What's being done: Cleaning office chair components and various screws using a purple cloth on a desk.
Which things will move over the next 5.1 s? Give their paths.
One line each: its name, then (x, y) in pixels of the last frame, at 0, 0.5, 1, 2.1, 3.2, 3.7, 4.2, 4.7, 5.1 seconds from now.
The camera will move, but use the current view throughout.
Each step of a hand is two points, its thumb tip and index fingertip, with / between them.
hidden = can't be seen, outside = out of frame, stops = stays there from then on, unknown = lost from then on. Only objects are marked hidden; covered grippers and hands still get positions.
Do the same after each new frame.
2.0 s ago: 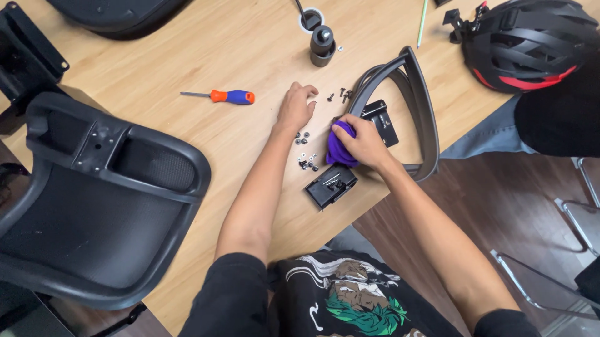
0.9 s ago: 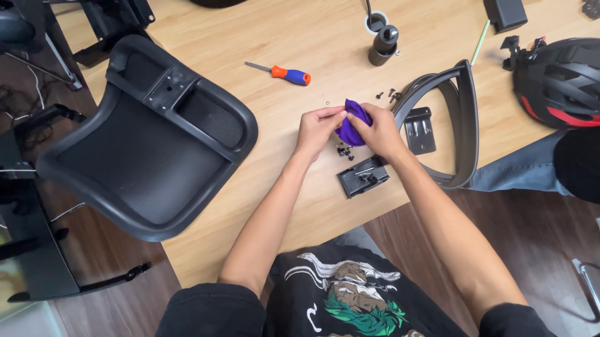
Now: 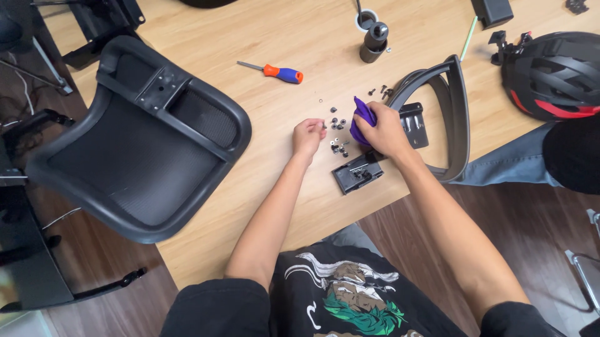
purple cloth: (362, 121) (366, 132) (389, 136) (361, 118) (354, 119) (376, 115) (392, 110) (409, 109) (421, 113)
small black screw: (371, 92) (371, 92) (383, 95) hidden hidden (337, 110) hidden hidden hidden
left hand: (322, 122)/(325, 121) (323, 123)/(325, 121) (380, 106)/(379, 97) (348, 111)/(349, 107) (338, 113)/(340, 112) (330, 115)/(335, 108) (326, 120)/(326, 118) (364, 104)/(368, 96) (384, 96)/(400, 86)
right hand: (356, 117)/(363, 112) (360, 127)/(366, 123) (384, 128)/(390, 127) (353, 113)/(360, 103) (347, 116)/(356, 110) (373, 102)/(373, 94) (394, 95)/(397, 92) (412, 95)/(416, 90) (425, 100)/(430, 92)

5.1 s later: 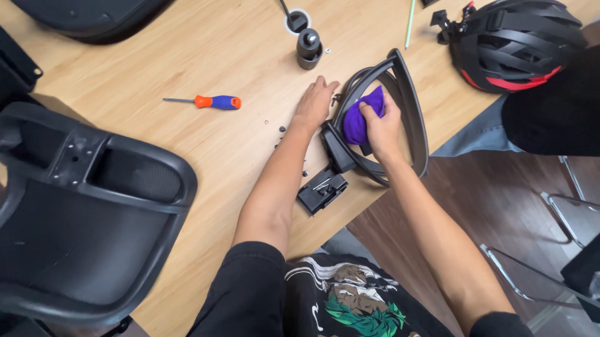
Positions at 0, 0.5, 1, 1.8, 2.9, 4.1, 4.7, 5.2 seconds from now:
purple cloth: (362, 117) (345, 111) (282, 140) (294, 145) (319, 132) (351, 109) (349, 109) (303, 115)
left hand: (324, 99)/(339, 85) (315, 98)/(315, 97) (270, 121)/(277, 115) (281, 131)/(285, 125) (277, 133)/(275, 131) (327, 115)/(333, 107) (325, 103)/(326, 102) (289, 102)/(295, 98)
right hand: (362, 103)/(366, 93) (343, 99)/(345, 95) (281, 139)/(275, 123) (289, 137)/(288, 131) (316, 124)/(318, 116) (352, 98)/(354, 91) (349, 99)/(351, 93) (302, 111)/(296, 98)

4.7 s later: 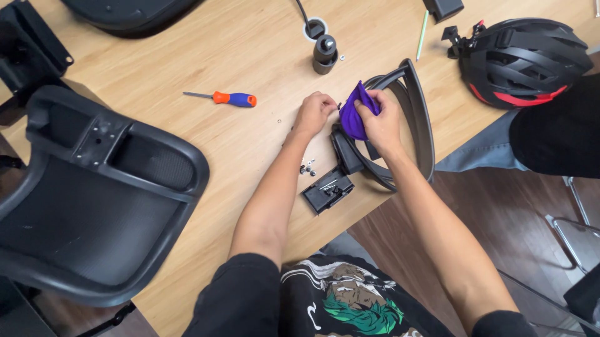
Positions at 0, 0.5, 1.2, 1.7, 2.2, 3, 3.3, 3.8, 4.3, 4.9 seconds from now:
purple cloth: (357, 112) (314, 113) (300, 128) (316, 125) (323, 126) (374, 102) (374, 105) (354, 105) (299, 123) (302, 132)
small black screw: (338, 106) hidden hidden hidden (283, 141) hidden hidden hidden hidden hidden
left hand: (334, 108)/(335, 107) (301, 102)/(307, 100) (291, 126)/(293, 116) (279, 126)/(280, 121) (281, 136)/(285, 130) (345, 113)/(353, 103) (348, 106)/(351, 95) (340, 93)/(341, 91) (291, 113)/(297, 109) (292, 121)/(296, 117)
right hand: (357, 102)/(359, 98) (313, 109)/(309, 97) (306, 131)/(295, 118) (319, 123)/(313, 111) (322, 124)/(319, 113) (375, 95)/(379, 85) (374, 99)/(378, 88) (356, 102)/(357, 88) (300, 119)/(295, 110) (300, 129)/(298, 123)

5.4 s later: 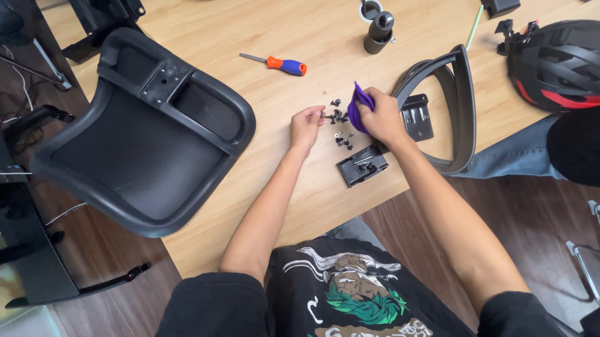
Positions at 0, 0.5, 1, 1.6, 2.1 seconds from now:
purple cloth: (359, 109) (362, 117) (362, 118) (373, 111) (376, 114)
bunch of black screws: (338, 114) (338, 114) (343, 110) (352, 107) (358, 111)
left hand: (319, 111)/(324, 107) (320, 116)/(322, 115) (330, 115)/(329, 101) (339, 111)/(342, 100) (347, 113)/(349, 104)
right hand: (359, 102)/(361, 97) (362, 110)/(363, 105) (362, 111)/(363, 106) (373, 101)/(375, 96) (376, 103)/(378, 100)

